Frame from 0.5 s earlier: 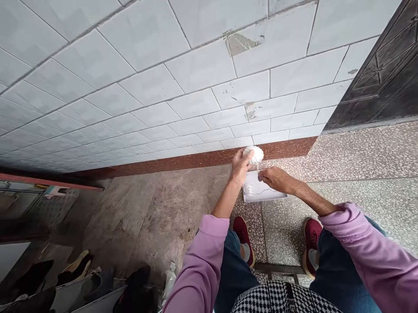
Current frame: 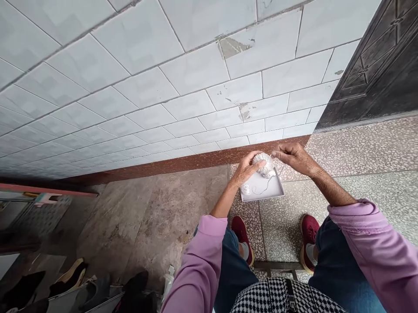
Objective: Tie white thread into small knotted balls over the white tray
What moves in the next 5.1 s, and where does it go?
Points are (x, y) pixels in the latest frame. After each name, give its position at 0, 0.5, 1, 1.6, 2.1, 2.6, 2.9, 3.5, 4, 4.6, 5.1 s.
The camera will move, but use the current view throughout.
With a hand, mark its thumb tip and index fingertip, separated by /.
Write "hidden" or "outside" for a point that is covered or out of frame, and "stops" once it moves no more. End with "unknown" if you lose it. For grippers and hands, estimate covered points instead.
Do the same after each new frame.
large white thread ball: (263, 163) (267, 167) (253, 154) (265, 166) (255, 156) (253, 156) (267, 168) (248, 153) (268, 167) (250, 152) (266, 168)
small white thread ball: (246, 189) (246, 189) (246, 189) (246, 189) (246, 189) (244, 187) (244, 183) (245, 175) (249, 175) (253, 174) hidden
left hand: (266, 162)/(265, 154) (268, 169)/(268, 158) (252, 154)/(250, 149) (265, 167)/(266, 158) (251, 155)/(252, 149) (260, 161)/(250, 152) (265, 164)/(266, 158) (250, 153)/(244, 146) (265, 168)/(267, 158) (252, 155)/(247, 144) (264, 164)/(267, 162)
right hand: (270, 153)/(277, 161) (265, 153)/(273, 158) (262, 160)/(269, 167) (267, 150)/(275, 159) (262, 159)/(268, 164) (260, 160)/(268, 167) (266, 149)/(278, 157) (254, 168)/(263, 175) (267, 151)/(275, 157) (254, 169)/(262, 175) (264, 156)/(277, 160)

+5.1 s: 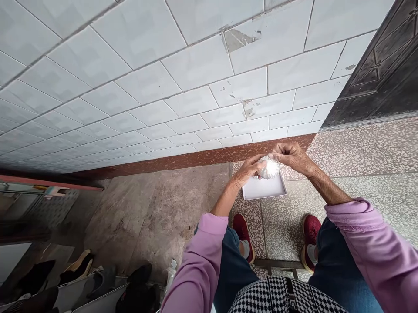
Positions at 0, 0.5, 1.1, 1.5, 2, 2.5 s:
large white thread ball: (269, 168) (265, 160) (259, 151) (258, 156) (264, 152) (258, 150)
small white thread ball: hidden hidden (257, 174) (247, 188) (255, 192) (252, 191)
right hand: (267, 156)/(281, 160) (266, 151)/(271, 152) (262, 153)/(268, 160) (267, 154)/(275, 162) (269, 147)/(278, 154) (266, 155)/(275, 165)

